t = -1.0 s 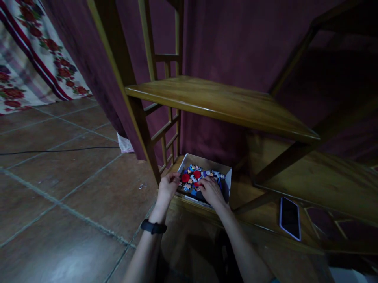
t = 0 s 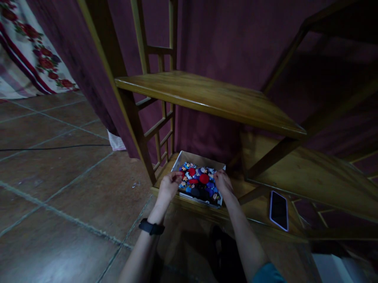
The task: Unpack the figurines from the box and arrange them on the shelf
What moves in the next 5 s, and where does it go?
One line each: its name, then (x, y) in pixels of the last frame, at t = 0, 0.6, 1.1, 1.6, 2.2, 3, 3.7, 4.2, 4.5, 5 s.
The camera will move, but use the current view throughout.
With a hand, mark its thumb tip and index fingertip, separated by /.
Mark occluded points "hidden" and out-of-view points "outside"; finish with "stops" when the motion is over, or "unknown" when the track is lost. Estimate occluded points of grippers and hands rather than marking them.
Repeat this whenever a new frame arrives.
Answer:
red round figurine base: (204, 178) (204, 178) (204, 178) (204, 178) (200, 179) (215, 180) stops
right hand: (215, 175)/(213, 178) (211, 180)/(212, 175) (210, 179)/(210, 175) (211, 175)/(213, 173) (200, 182)/(196, 176) (195, 192)/(191, 185) (206, 185)/(204, 182) (189, 191)/(185, 188) (191, 191)/(187, 186) (188, 175)/(187, 177)

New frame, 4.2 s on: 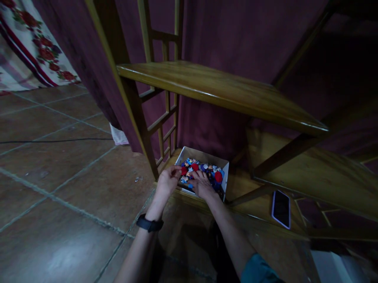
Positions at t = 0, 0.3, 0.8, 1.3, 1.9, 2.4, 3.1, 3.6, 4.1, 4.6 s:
blue round figurine base: hidden hidden (185, 176) (177, 172) (177, 172) (187, 175) (190, 174) (190, 173) (191, 176) (192, 178)
left hand: (182, 172)/(182, 170) (181, 173)/(182, 170) (186, 176)/(186, 174) (178, 171)/(177, 170) (179, 171)/(178, 171) (190, 173)/(189, 173) (193, 173)/(192, 173) (194, 173)/(192, 172) (192, 172)/(191, 174) (193, 171)/(192, 176)
right hand: (192, 187)/(187, 184) (193, 187)/(189, 182) (191, 171)/(190, 173) (187, 181)/(184, 178) (194, 172)/(192, 166) (197, 171)/(197, 166) (194, 174)/(195, 170) (197, 173)/(195, 171) stops

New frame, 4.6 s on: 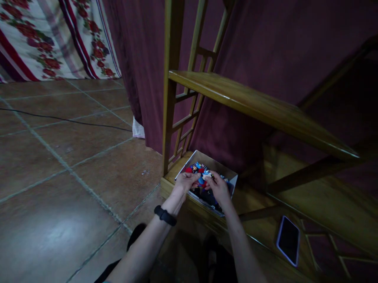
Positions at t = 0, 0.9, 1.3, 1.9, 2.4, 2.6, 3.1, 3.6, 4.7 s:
left hand: (203, 174)/(201, 179) (202, 176)/(199, 179) (202, 177)/(199, 179) (203, 178)/(199, 179) (203, 182)/(199, 182) (201, 180)/(198, 180) (203, 182)/(201, 176) (202, 182)/(201, 178) (204, 176)/(203, 171)

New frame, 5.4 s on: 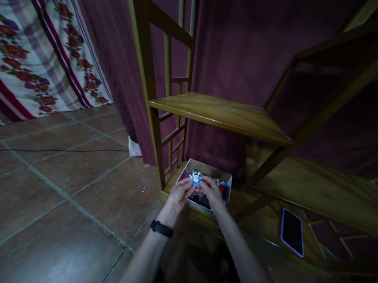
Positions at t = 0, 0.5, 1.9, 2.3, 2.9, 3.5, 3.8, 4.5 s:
blue round figurine base: (196, 184) (201, 190) hidden hidden (207, 193) (206, 194) (207, 193) (209, 189)
small blue and white figurine: (196, 178) (201, 184) hidden hidden (209, 189) (207, 189) (210, 190) (211, 193)
left hand: (194, 182)/(194, 179) (200, 187)/(198, 185) (208, 206)/(219, 196) (207, 203)/(218, 189) (207, 199)/(208, 183) (203, 192)/(202, 189) (206, 192)/(205, 188) (206, 192)/(205, 186)
right hand: (200, 181)/(199, 177) (204, 188)/(205, 185) (212, 197)/(214, 196) (211, 194)/(214, 193) (211, 194)/(212, 189) (209, 193)/(210, 189) (211, 193)/(211, 188) (219, 193)/(216, 189)

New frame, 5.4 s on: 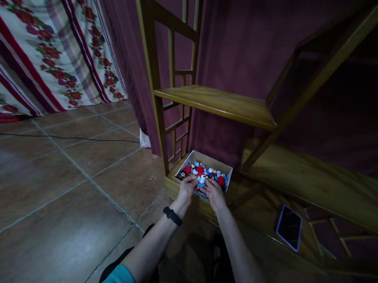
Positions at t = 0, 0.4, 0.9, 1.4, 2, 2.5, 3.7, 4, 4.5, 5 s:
left hand: (200, 179)/(198, 179) (197, 178)/(196, 178) (196, 183)/(196, 181) (198, 183)/(197, 178) (204, 180)/(201, 176) (201, 184)/(208, 174) (205, 181)/(203, 175) (204, 179)/(203, 178) (204, 179)/(202, 178) (207, 186)/(207, 180)

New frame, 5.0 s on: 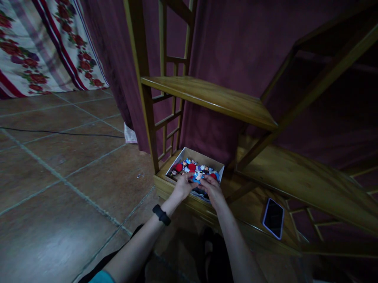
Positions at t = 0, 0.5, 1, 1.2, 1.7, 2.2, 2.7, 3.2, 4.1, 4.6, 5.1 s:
left hand: (200, 185)/(201, 179) (198, 185)/(204, 171) (199, 188)/(208, 178) (198, 188)/(207, 180) (199, 189)/(207, 180) (200, 183)/(196, 173) (201, 183)/(195, 178) (199, 181)/(194, 177) (193, 180)/(193, 178) stops

